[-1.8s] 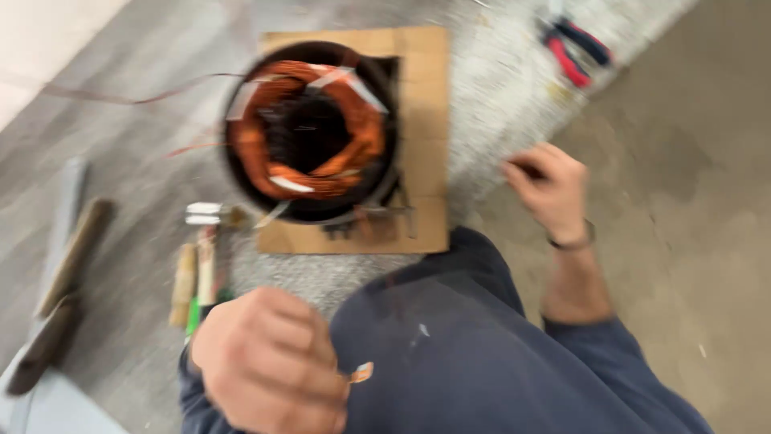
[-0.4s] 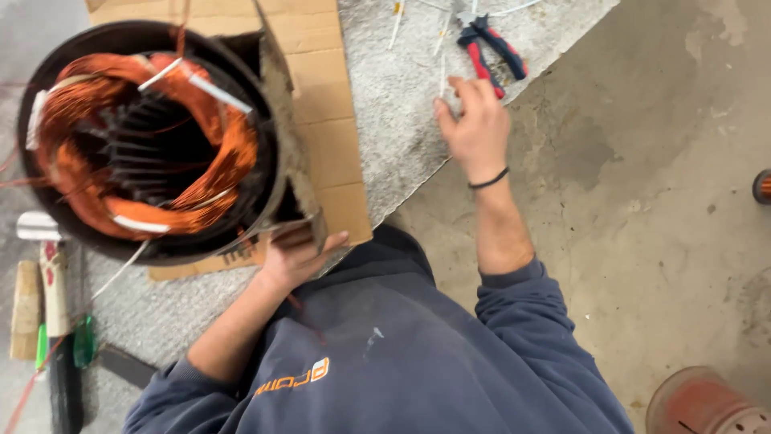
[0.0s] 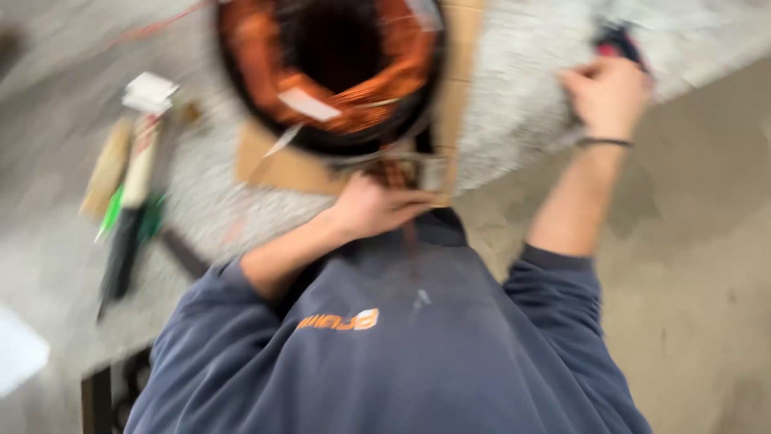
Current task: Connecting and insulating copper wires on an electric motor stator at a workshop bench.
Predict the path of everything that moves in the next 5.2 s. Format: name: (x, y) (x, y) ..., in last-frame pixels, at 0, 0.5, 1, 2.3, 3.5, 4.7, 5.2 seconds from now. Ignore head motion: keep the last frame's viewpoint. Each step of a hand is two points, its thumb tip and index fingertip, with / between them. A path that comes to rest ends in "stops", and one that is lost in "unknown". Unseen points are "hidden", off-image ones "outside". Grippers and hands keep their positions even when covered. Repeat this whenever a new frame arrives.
white insulating sleeve: (566, 72) (556, 70) (545, 68) outside outside outside outside
copper lead wire: hidden hidden (298, 131) outside outside outside outside
left hand: (417, 206)/(422, 195) (372, 187)/(383, 178) (391, 146)/(400, 110) outside outside outside outside
right hand: (566, 78)/(576, 76) (573, 70)/(575, 64) (544, 73)/(549, 70) outside outside outside outside

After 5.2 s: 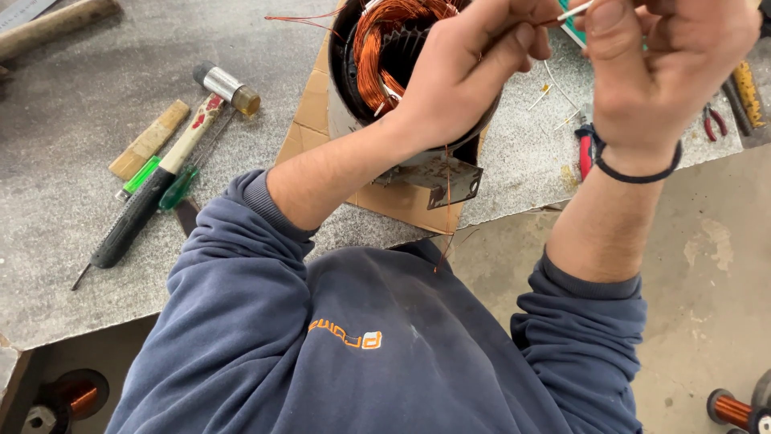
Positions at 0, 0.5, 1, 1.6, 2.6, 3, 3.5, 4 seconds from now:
white insulating sleeve: (577, 10) (652, 60) (611, 92) hidden hidden (576, 136) (558, 132) (554, 143)
copper lead wire: (548, 22) (576, 52) (589, 88) (586, 110) (559, 129) (557, 133) (549, 130) (540, 139)
left hand: (521, 31)/(542, 20) (555, 63)/(569, 43) (564, 91)/(574, 80) (561, 117)/(559, 108) (551, 133)/(550, 129) (534, 128)/(539, 125) (535, 131)/(537, 127) (531, 138)/(532, 136)
right hand: (608, 19)/(614, 0) (628, 67)/(639, 47) (628, 90)/(643, 86) (612, 121)/(633, 112) (581, 139)/(595, 136) (577, 148)/(602, 144) (556, 146)/(581, 139) (559, 154)/(578, 147)

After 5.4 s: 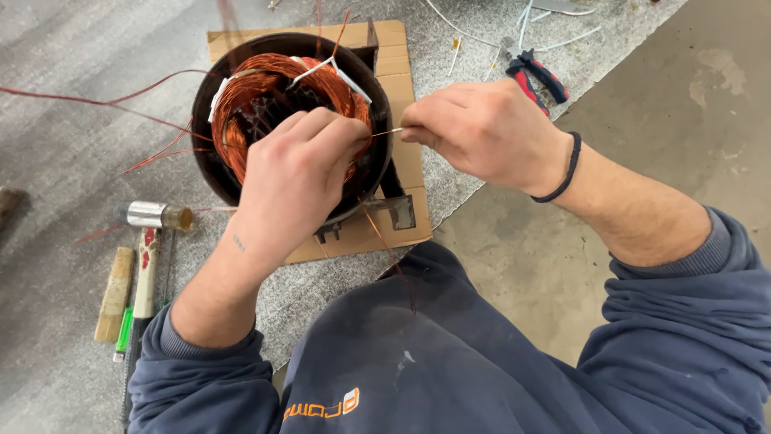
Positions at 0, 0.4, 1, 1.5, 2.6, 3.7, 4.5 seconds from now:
white insulating sleeve: (398, 130) (392, 137) (416, 123) (399, 129) (345, 75) (306, 75) (316, 53)
left hand: (359, 147)/(362, 136) (360, 146)/(363, 141) (356, 139)/(359, 131) (373, 144)/(377, 117) (335, 118)/(325, 120) (315, 100)/(298, 99) (313, 85)/(303, 81)
right hand: (405, 141)/(415, 124) (402, 141)/(409, 131) (427, 138)/(438, 117) (415, 125)/(424, 110) (350, 49)/(361, 39) (336, 117)/(335, 104) (324, 116)/(334, 113)

